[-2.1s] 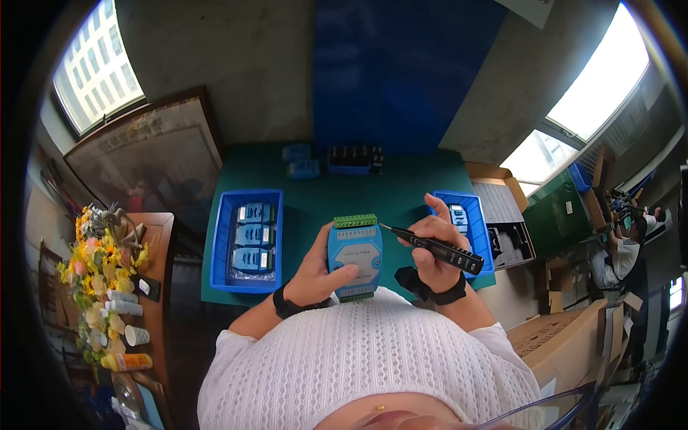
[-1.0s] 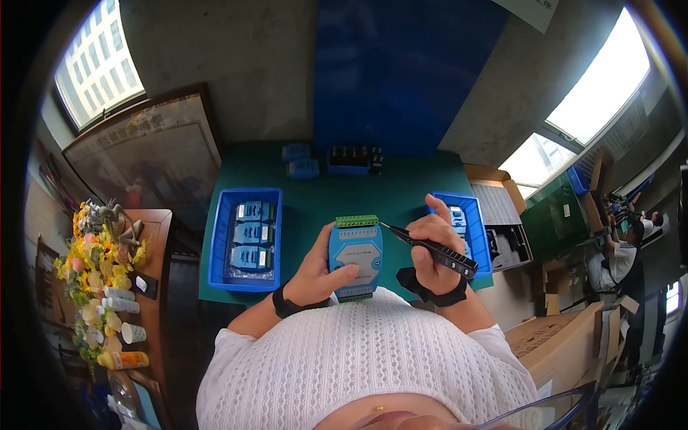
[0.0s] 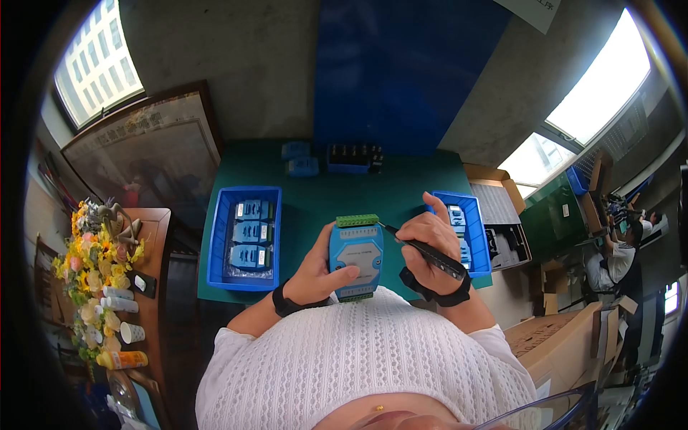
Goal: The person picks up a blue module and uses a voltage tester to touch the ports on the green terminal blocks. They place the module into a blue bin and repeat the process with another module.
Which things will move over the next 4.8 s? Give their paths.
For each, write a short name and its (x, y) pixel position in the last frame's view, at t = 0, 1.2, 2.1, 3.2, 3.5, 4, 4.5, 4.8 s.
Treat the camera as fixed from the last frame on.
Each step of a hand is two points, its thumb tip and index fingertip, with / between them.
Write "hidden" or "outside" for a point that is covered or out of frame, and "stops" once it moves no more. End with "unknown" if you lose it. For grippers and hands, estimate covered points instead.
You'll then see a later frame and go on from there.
black voltage tester pen: (427, 252) (423, 255) (419, 256) (419, 265) (415, 267) (426, 260) (421, 260) (418, 261)
right hand: (398, 244)/(403, 238) (385, 257)/(407, 240) (388, 251)/(399, 242) (381, 263)/(398, 250) (385, 260)/(393, 253) (398, 254)/(405, 246) (394, 252)/(398, 246) (391, 254)/(394, 249)

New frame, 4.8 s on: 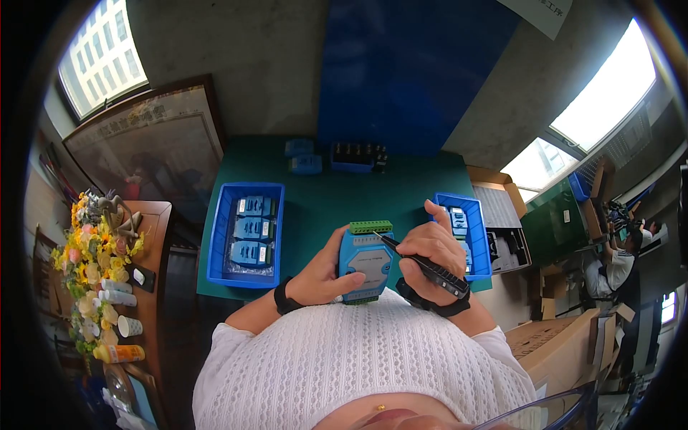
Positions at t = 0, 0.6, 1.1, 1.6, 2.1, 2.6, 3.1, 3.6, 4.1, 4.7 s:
blue module with green terminal blocks: (365, 262) (364, 261) (364, 263) (366, 264) (367, 264) (366, 264) (366, 264) (366, 265) (363, 248) (379, 244)
black voltage tester pen: (425, 263) (417, 268) (419, 267) (419, 267) (418, 276) (415, 274) (409, 276) (409, 274) (453, 258) (481, 250)
right hand: (398, 256)/(401, 251) (396, 263)/(396, 258) (393, 258)/(398, 252) (386, 261)/(396, 252) (379, 280)/(398, 257) (383, 269)/(392, 259) (388, 267)/(388, 265) (386, 269)/(387, 262) (445, 253)/(442, 240) (489, 242)/(475, 241)

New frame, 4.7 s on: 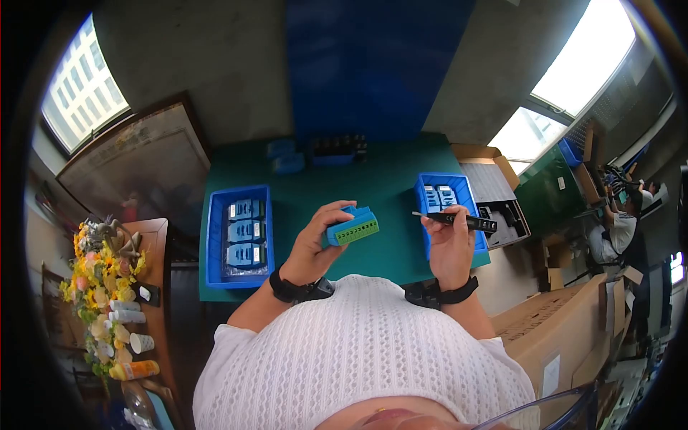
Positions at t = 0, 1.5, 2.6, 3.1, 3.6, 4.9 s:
blue module with green terminal blocks: (350, 226) (383, 160) (396, 205) (391, 197) (401, 205) (402, 208)
black voltage tester pen: (456, 220) (486, 186) (491, 194) (493, 190) (495, 202) (498, 212)
left hand: (348, 241)/(351, 220) (360, 153)/(381, 153) (389, 215)/(402, 186) (394, 215)/(386, 185) (400, 221)/(407, 194) (398, 226)/(411, 197)
right hand: (463, 211)/(448, 211) (496, 178)/(484, 181) (492, 191)/(478, 187) (495, 187)/(478, 181) (487, 203)/(477, 193) (481, 216)/(476, 205)

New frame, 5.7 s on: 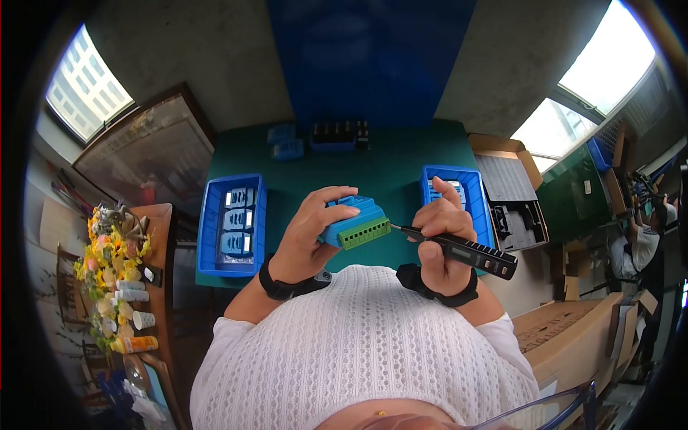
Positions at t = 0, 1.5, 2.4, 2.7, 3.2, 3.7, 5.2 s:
black voltage tester pen: (457, 247) (451, 254) (452, 258) (444, 259) (447, 264) (440, 260) (460, 217)
right hand: (413, 245)/(423, 231) (407, 257)/(416, 240) (407, 265)/(418, 244) (401, 263)/(412, 245) (400, 268)/(411, 249) (395, 266)/(407, 246) (444, 210)/(447, 195)

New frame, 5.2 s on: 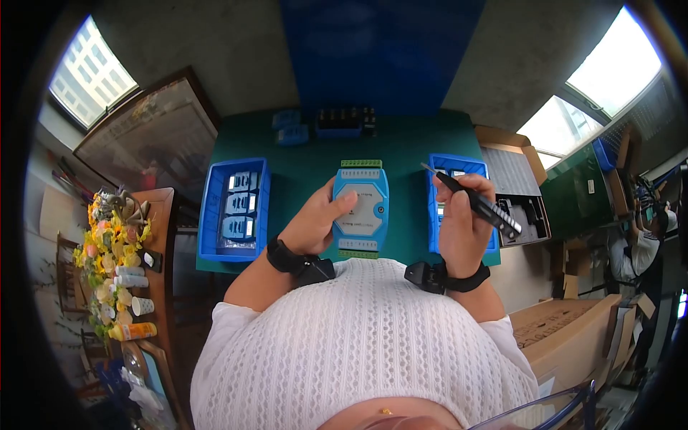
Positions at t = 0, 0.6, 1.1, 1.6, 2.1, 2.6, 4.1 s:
blue module with green terminal blocks: (360, 210) (350, 163) (342, 147) (347, 164) (347, 166) (348, 162) (345, 161)
black voltage tester pen: (474, 201) (464, 189) (463, 204) (447, 228) (446, 233) (443, 228) (427, 237)
left hand: (354, 194)/(366, 182) (309, 150)/(365, 148) (297, 132)/(366, 140) (297, 149)/(365, 152) (298, 152)/(367, 154) (300, 147)/(365, 150) (295, 149)/(360, 150)
right hand: (459, 193)/(461, 179) (467, 189)/(451, 175) (455, 212)/(457, 186) (415, 236)/(432, 208) (407, 239)/(428, 212) (401, 226)/(420, 205) (388, 231)/(406, 215)

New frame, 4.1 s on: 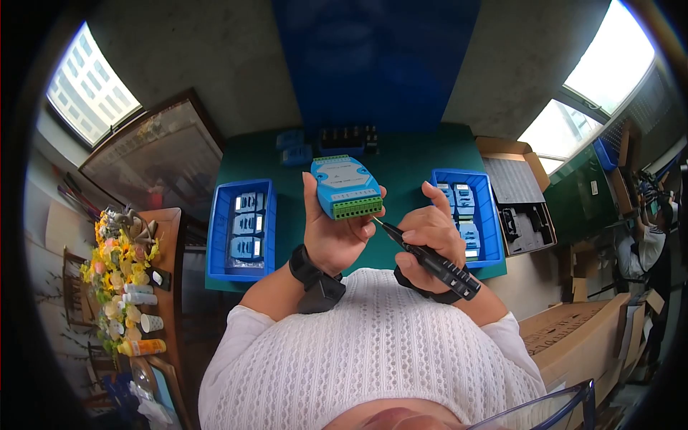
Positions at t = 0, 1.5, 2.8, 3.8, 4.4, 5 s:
black voltage tester pen: (427, 258) (418, 264) (412, 272) (458, 244) (441, 259) (437, 262)
left hand: (298, 176)/(360, 174) (302, 177)/(364, 177) (305, 179)/(366, 179) (279, 173)/(363, 166) (271, 191)/(361, 173) (276, 193)/(363, 175)
right hand: (390, 254)/(406, 238) (376, 262)/(399, 244) (371, 269)/(389, 251) (456, 256)/(440, 230) (413, 279)/(414, 247) (402, 278)/(406, 247)

